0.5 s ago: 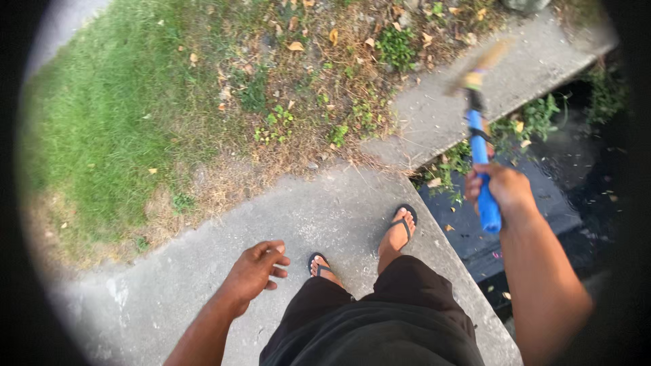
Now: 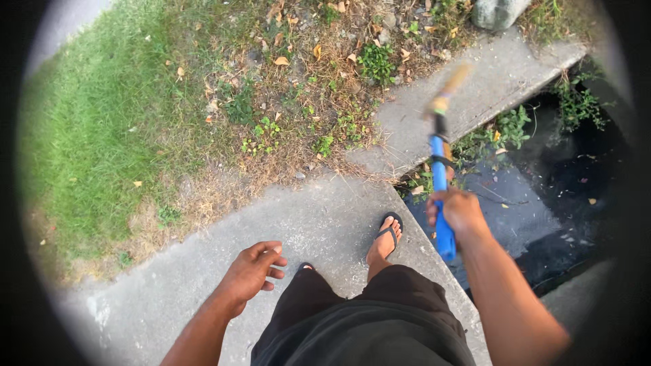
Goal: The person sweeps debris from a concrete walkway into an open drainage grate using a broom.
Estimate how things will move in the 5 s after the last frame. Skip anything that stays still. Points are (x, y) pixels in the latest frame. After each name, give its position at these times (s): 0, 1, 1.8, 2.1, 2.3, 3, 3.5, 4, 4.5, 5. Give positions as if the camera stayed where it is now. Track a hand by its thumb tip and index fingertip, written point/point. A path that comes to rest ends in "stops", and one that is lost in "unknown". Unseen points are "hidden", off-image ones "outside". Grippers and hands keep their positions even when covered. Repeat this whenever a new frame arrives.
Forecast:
broom with blue handle: (439, 132) (444, 142) (457, 149) (481, 178) (422, 183) outside outside outside outside outside
left hand: (278, 249)/(282, 248) (276, 233)/(280, 232) (286, 208)/(289, 204) (293, 204)/(296, 203) (299, 205)/(301, 201) (317, 264)/(322, 260) outside/(408, 348) outside outside outside
right hand: (437, 194)/(435, 195) (416, 183)/(417, 187) (474, 184)/(471, 184) (439, 221)/(437, 234) (436, 234)/(433, 235) outside outside outside outside outside

